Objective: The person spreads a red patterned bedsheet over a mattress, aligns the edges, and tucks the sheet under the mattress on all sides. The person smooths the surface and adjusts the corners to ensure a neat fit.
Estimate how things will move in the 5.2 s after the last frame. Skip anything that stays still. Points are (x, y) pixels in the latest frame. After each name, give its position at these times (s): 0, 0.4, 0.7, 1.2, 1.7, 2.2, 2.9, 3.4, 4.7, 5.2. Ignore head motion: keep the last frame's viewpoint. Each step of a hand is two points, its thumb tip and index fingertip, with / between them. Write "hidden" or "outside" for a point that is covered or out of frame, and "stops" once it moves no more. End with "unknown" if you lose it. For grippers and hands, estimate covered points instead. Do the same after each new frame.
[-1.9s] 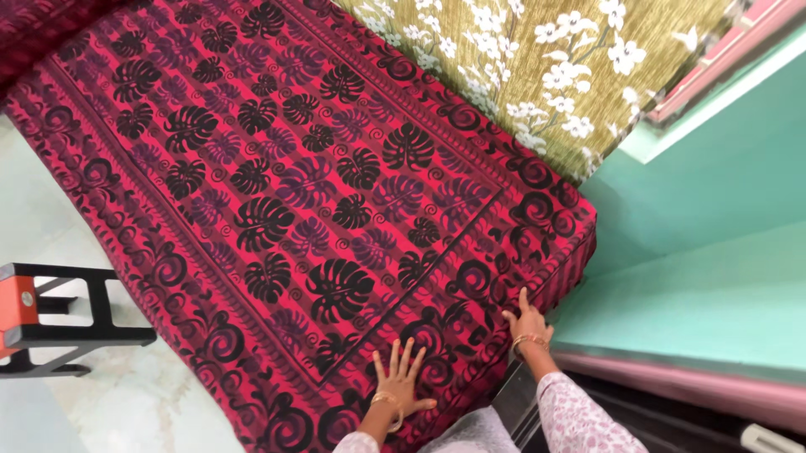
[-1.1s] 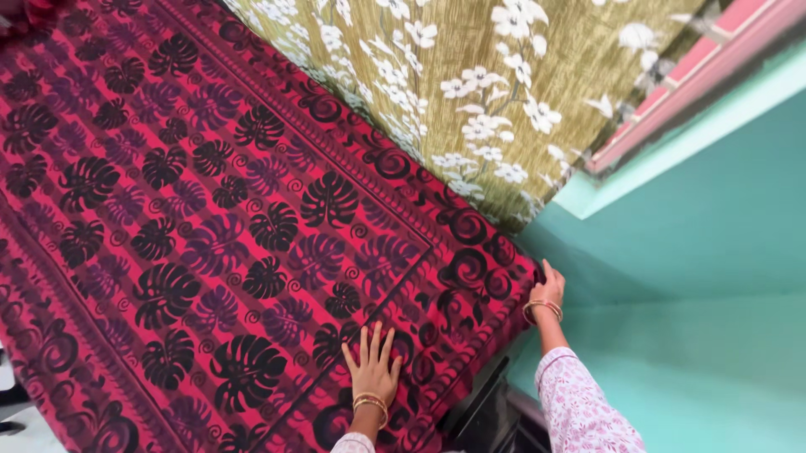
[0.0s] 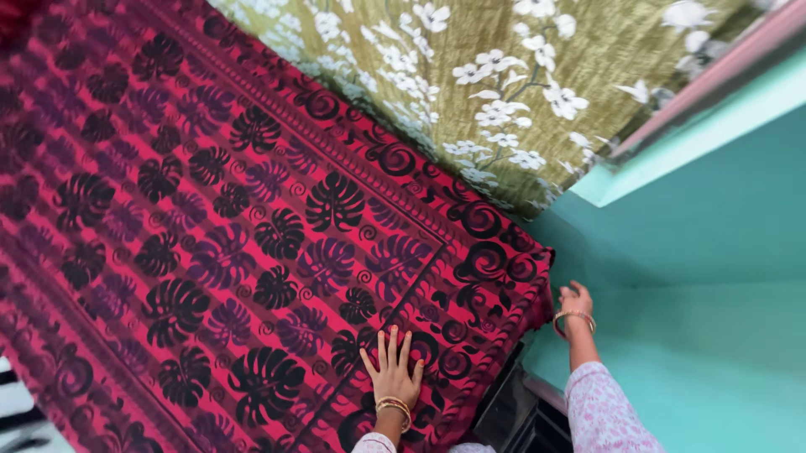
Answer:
red leaf-patterned bedsheet: (229, 237) (239, 226) (250, 217) (260, 219) (260, 213) (257, 216) (261, 218) (257, 222) (242, 238) (246, 232)
left hand: (420, 362)/(407, 332) (418, 356)/(405, 328) (455, 341)/(449, 310) (515, 291)/(516, 258) (517, 290)/(517, 257) (518, 289)/(519, 256) (518, 291)/(518, 257) (517, 294)/(518, 260) (468, 384)/(467, 347) (464, 388)/(463, 351)
right hand: (561, 285)/(570, 276) (556, 300)/(563, 296) (562, 266)/(563, 258) (555, 255)/(532, 265) (545, 257)/(525, 266) (544, 254)/(524, 260) (552, 254)/(528, 257) (550, 249)/(522, 255) (549, 298)/(552, 302) (525, 333)/(543, 339)

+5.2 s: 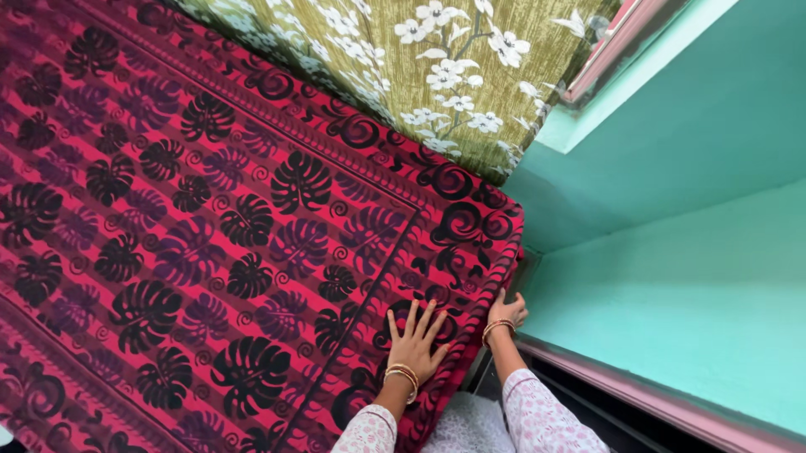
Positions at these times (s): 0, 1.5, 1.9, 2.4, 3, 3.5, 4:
red leaf-patterned bedsheet: (208, 233) (211, 242) (214, 257) (212, 260) (205, 272) (204, 283) (196, 283)
left hand: (449, 347)/(443, 312) (454, 347)/(447, 312) (455, 356)/(448, 319) (435, 437)/(425, 400) (428, 446)/(434, 407) outside outside
right hand: (501, 287)/(519, 290) (458, 377)/(476, 347) (479, 346)/(482, 340) (464, 374)/(475, 376) (470, 374)/(478, 376) (457, 388)/(461, 390) (445, 395)/(457, 392)

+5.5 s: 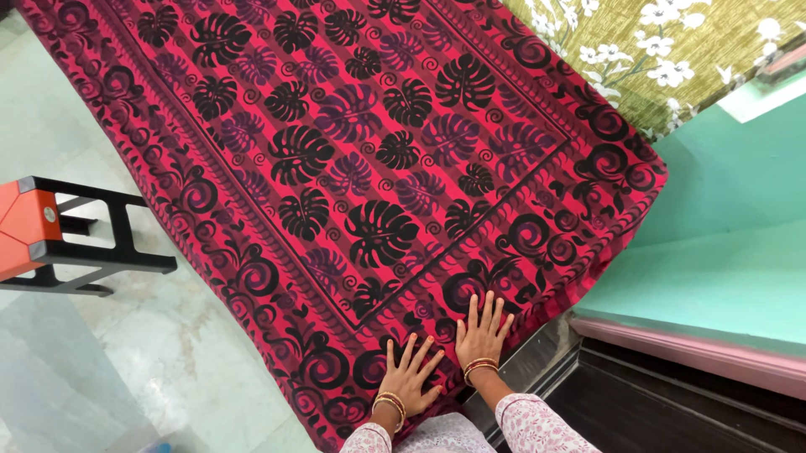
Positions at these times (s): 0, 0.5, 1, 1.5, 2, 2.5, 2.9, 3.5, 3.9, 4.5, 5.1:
red leaf-patterned bedsheet: (346, 151) (326, 140) (317, 140) (308, 139) (317, 154) (319, 157) (312, 158) (305, 152) (306, 144) (299, 152) (278, 164)
left hand: (441, 388)/(441, 350) (440, 393)/(439, 353) (372, 403)/(381, 357) (358, 423)/(379, 354) (362, 421)/(382, 352) (366, 423)/(384, 354) (367, 413)/(382, 351) outside/(316, 449) (288, 383)/(289, 366) (251, 335)/(266, 336) (244, 343)/(248, 338)
right hand: (461, 321)/(477, 295) (456, 325)/(469, 301) (390, 385)/(417, 360) (384, 380)/(412, 355) (384, 379)/(413, 354) (386, 382)/(415, 358) (390, 375)/(418, 353) (396, 432)/(407, 424) (390, 447)/(388, 448) (339, 442)/(329, 431) (351, 449)/(345, 429)

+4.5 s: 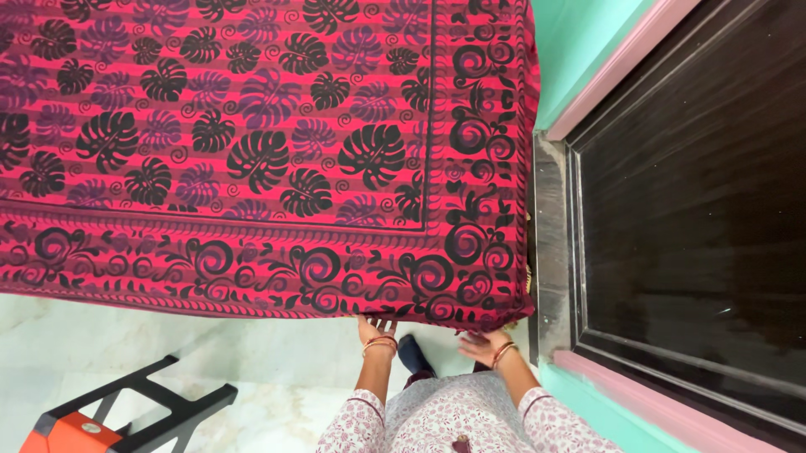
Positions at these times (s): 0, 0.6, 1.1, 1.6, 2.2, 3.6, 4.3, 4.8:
red leaf-patterned bedsheet: (264, 138) (257, 158) (252, 157) (240, 164) (257, 171) (249, 153) (241, 154) (222, 153)
left hand: (354, 307)/(366, 305) (356, 314)/(355, 310) (360, 303)/(362, 296) (342, 333)/(352, 330) (344, 363)/(344, 360) (302, 327)/(321, 324) (262, 317)/(287, 317) (203, 322)/(227, 311)
right hand: (487, 317)/(473, 319) (500, 313)/(482, 308) (500, 311)/(497, 305) (509, 309)/(505, 302) (528, 331)/(533, 342) (324, 285)/(312, 250) (319, 291)/(305, 254) (309, 290)/(290, 253)

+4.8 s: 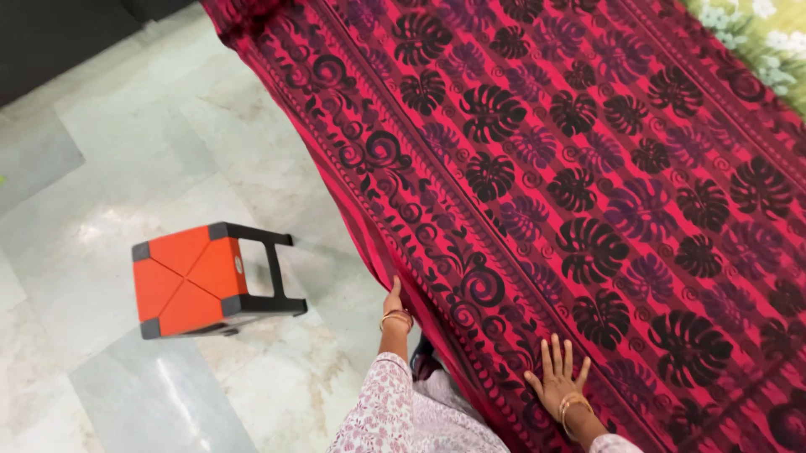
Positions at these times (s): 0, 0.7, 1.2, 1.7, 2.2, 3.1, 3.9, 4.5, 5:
red leaf-patterned bedsheet: (560, 195) (581, 178) (535, 133) (469, 50) (443, 12) outside outside (420, 22) (450, 39)
left hand: (393, 274)/(404, 278) (428, 242)/(414, 199) (385, 193)/(371, 156) (338, 121)/(326, 79) (323, 98)/(318, 56) (259, 16)/outside outside outside outside
right hand: (521, 369)/(542, 329) (429, 270)/(438, 237) (392, 232)/(403, 200) (352, 178)/(373, 136) (350, 164)/(372, 124) (269, 57)/(261, 15) (251, 23)/outside (218, 6)/outside (294, 69)/(311, 58)

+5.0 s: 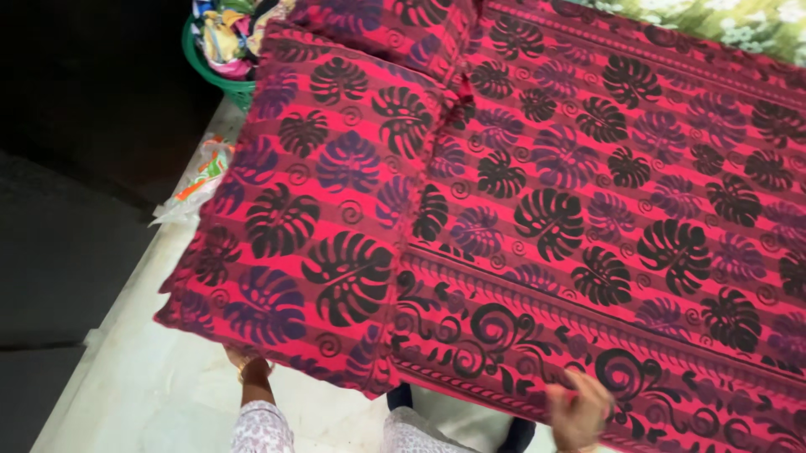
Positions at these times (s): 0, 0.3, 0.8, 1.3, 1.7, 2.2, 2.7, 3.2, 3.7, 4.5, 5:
red leaf-patterned bedsheet: (604, 226) (679, 252) (679, 252) (679, 252) (679, 252) (679, 252) (616, 261) (631, 252) (604, 229) (578, 239) (571, 243)
left hand: (251, 326)/(229, 318) (360, 365)/(342, 348) (440, 377)/(432, 354) (439, 384)/(431, 363) (417, 402)/(402, 387) (391, 391)/(373, 379) (390, 339)/(353, 325) (360, 318)/(335, 306) (331, 300)/(327, 283) (248, 263)/(268, 241) (241, 277)/(247, 253)
right hand: (546, 387)/(566, 371) outside outside outside outside/(612, 438) outside/(477, 444) (475, 425)/(460, 391) (478, 412)/(460, 389) (426, 373)/(402, 343) (392, 363)/(370, 336) (397, 370)/(374, 344)

